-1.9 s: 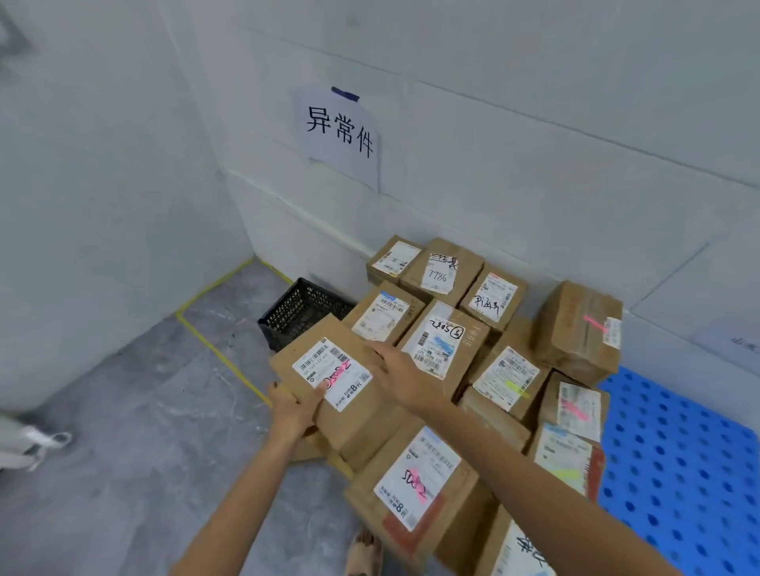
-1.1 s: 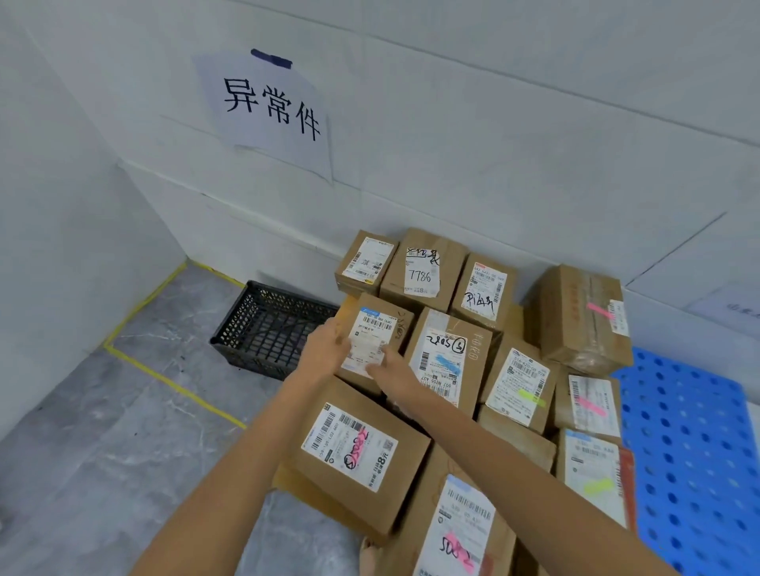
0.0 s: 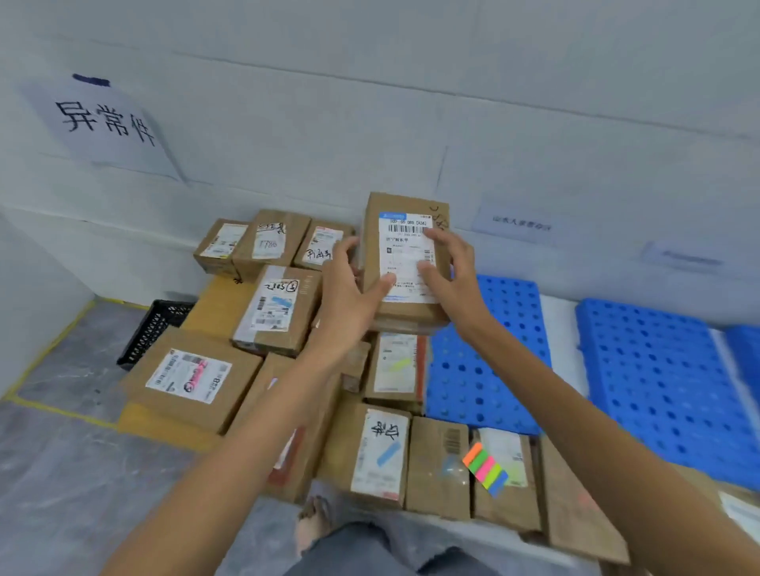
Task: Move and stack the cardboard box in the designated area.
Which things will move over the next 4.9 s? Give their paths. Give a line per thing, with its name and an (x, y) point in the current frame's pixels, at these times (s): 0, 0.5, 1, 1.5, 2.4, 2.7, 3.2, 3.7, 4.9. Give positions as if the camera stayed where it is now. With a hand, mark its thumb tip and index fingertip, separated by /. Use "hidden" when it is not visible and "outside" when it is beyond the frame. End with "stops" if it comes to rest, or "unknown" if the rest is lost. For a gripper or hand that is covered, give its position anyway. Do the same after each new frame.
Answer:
small cardboard box with blue-topped label: (406, 259) (604, 453) (596, 485) (665, 527) stops
pad of multicolored sticky tabs: (484, 468) (484, 468) (484, 461) (568, 429) (605, 438) (615, 447) (614, 458) (617, 466) (543, 449)
left hand: (394, 273)/(361, 236) (552, 435)/(550, 427) (484, 463)/(477, 433) (583, 419)/(581, 400) (610, 421)/(604, 402) (611, 423)/(619, 415) (608, 433)/(613, 421) (611, 440)/(614, 429) (543, 460)/(533, 427)
right hand: (424, 264)/(425, 235) (613, 444)/(613, 417) (602, 483)/(607, 445) (620, 442)/(613, 409) (642, 454)/(637, 415) (628, 455)/(616, 418) (624, 460)/(621, 436) (620, 483)/(617, 451) (648, 423)/(649, 427)

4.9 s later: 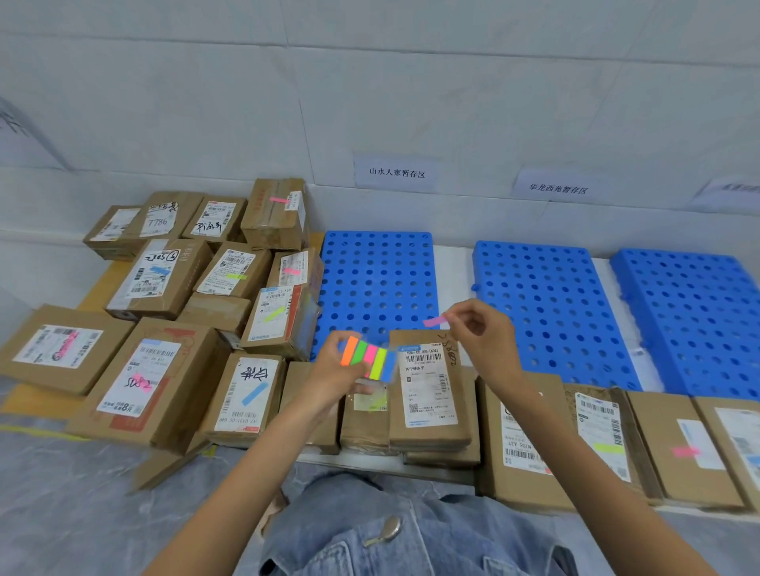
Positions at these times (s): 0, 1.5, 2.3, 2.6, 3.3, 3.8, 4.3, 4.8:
small cardboard box with blue-topped label: (426, 390) (126, 232) (79, 252) (95, 277) stops
small cardboard box with yellow-cornered label: (115, 229) (115, 229) (115, 229) (115, 229) (77, 198) (158, 174) (398, 338) (405, 387)
pad of multicolored sticky tabs: (368, 359) (354, 394) (354, 394) (354, 394) (354, 394) (354, 394) (354, 394) (350, 379)
pink sticky tab: (435, 321) (147, 237) (85, 248) (99, 278) stops
left hand: (368, 368)/(362, 341) (136, 230)/(126, 220) (81, 240)/(82, 234) (80, 254)/(84, 254) (67, 212)/(57, 212) (145, 200)/(138, 203) (356, 354)/(349, 360) (352, 376)/(339, 370)
right hand: (447, 317)/(445, 319) (170, 239)/(186, 201) (175, 238)/(164, 236) (134, 213)/(126, 212) (129, 212)/(118, 208) (190, 185)/(209, 172) (415, 316)/(428, 316) (422, 368)/(428, 363)

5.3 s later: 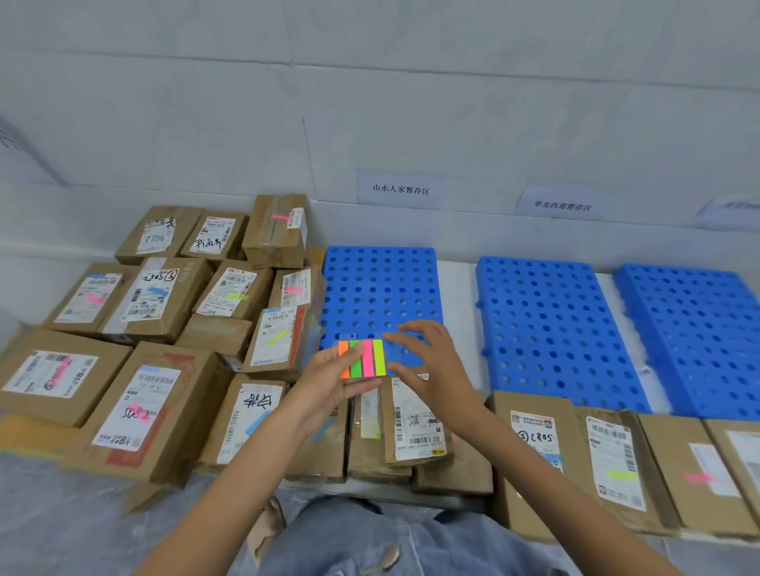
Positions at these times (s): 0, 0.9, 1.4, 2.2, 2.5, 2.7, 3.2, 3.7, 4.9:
pad of multicolored sticky tabs: (367, 359) (394, 375) (389, 380) (391, 402) (391, 405) (392, 407) (395, 415) (388, 413) (347, 428)
pink sticky tab: hidden hidden hidden hidden hidden hidden hidden (403, 388) (429, 416)
left hand: (365, 346)/(375, 344) (394, 361)/(402, 363) (384, 357)/(399, 363) (385, 382)/(397, 388) (386, 386)/(394, 391) (386, 388)/(395, 394) (397, 390)/(402, 394) (391, 424)/(394, 405) (404, 415)/(399, 398)
right hand: (387, 362)/(384, 333) (397, 392)/(407, 356) (388, 393)/(398, 363) (391, 413)/(390, 388) (387, 417)/(386, 386) (389, 419)/(390, 395) (394, 411)/(396, 407) (410, 378)/(410, 380) (428, 415)/(442, 386)

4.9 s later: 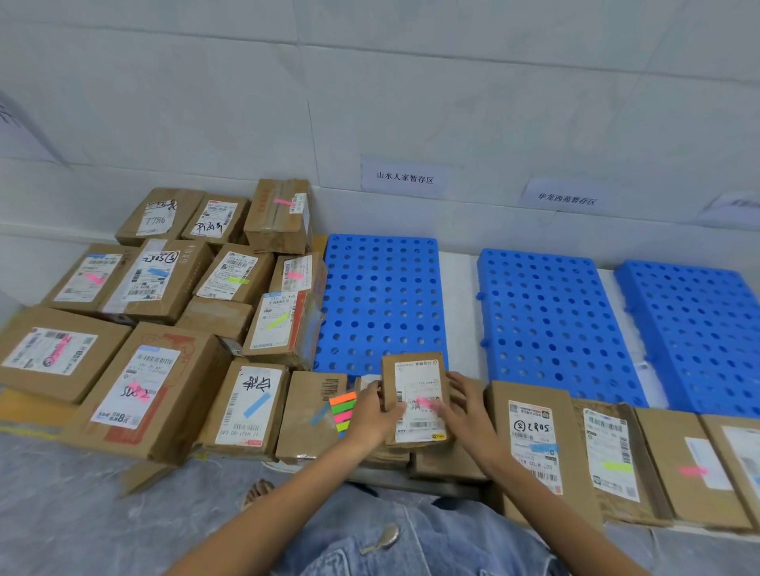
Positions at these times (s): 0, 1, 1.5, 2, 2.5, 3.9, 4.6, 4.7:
small cardboard box with yellow-cornered label: (417, 400) (54, 237) (82, 256) stops
cardboard box marked 7786: (159, 216) (159, 216) (159, 216) (155, 212) (128, 189) (417, 404) (428, 417) (428, 417)
pad of multicolored sticky tabs: (346, 412) hidden hidden hidden hidden (353, 417) (386, 359) (396, 363)
pink sticky tab: (427, 404) (75, 242) (86, 254) stops
left hand: (403, 401)/(398, 385) (30, 242)/(25, 235) (57, 209)/(64, 219) (138, 219)/(140, 225) (106, 182)/(111, 194) (353, 408)/(356, 378) (386, 355)/(392, 356) (397, 356)/(402, 362)
right hand: (427, 401)/(442, 373) (145, 246)/(130, 246) (164, 211)/(151, 209) (155, 203)/(167, 206) (147, 193)/(153, 196) (440, 396)/(453, 370) (402, 369)/(403, 333) (395, 378)/(397, 341)

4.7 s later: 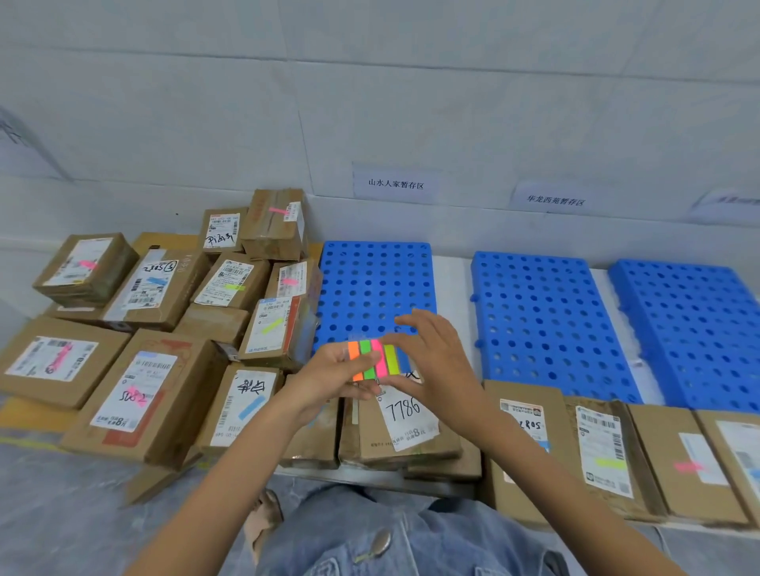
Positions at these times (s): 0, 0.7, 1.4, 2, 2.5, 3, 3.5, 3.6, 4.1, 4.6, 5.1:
cardboard box marked 7786: (407, 412) (407, 412) (407, 412) (407, 412) (373, 360) (135, 183) (109, 171) (117, 187) (153, 227) (163, 226) (163, 226)
pad of multicolored sticky tabs: (378, 359) (387, 370) (338, 385) (329, 412) stops
yellow sticky tab: hidden hidden (415, 351) (410, 401) (393, 370) (187, 207) (141, 182) (145, 193) (156, 216) (168, 219) (168, 219)
left hand: (381, 353)/(387, 359) (399, 372)/(403, 373) (350, 396)/(349, 384) (315, 391)/(309, 370) (365, 358)/(362, 348) (141, 199)/(125, 194) (71, 155)/(83, 182) (79, 176)/(89, 206) (101, 220)/(110, 242) (118, 233)/(109, 244) (205, 228)/(213, 233)
right hand: (380, 374)/(382, 339) (399, 382)/(400, 378) (421, 337)/(419, 337) (422, 404)/(417, 398) (402, 356)/(396, 327) (213, 204)/(208, 170) (168, 168)/(152, 157) (170, 176)/(151, 167) (181, 184)/(172, 181) (181, 205)/(190, 200) (216, 232)/(225, 218)

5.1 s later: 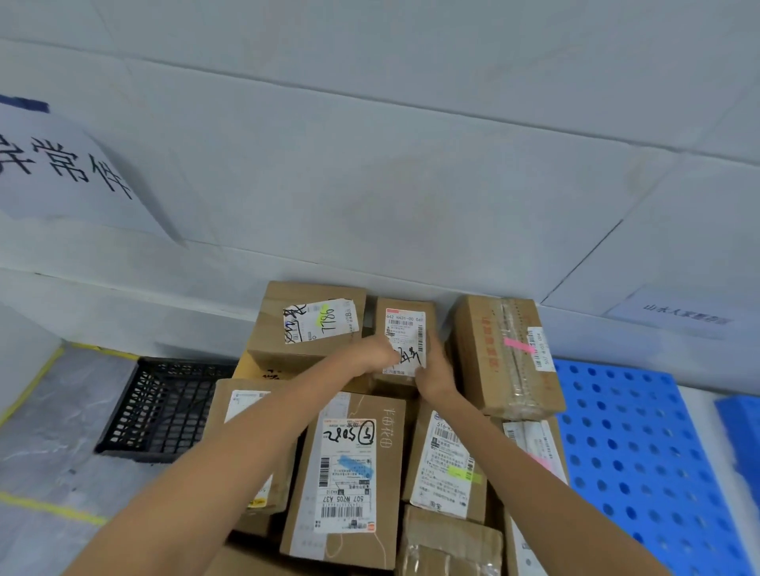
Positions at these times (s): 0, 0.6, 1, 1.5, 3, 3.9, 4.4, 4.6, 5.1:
small cardboard box with handwritten characters: (404, 342) (498, 326) outside outside outside stops
left hand: (398, 355)/(398, 354) (478, 336)/(439, 325) outside outside outside outside outside outside outside
right hand: (413, 362)/(418, 333) (560, 357)/(559, 320) outside outside outside outside outside outside outside

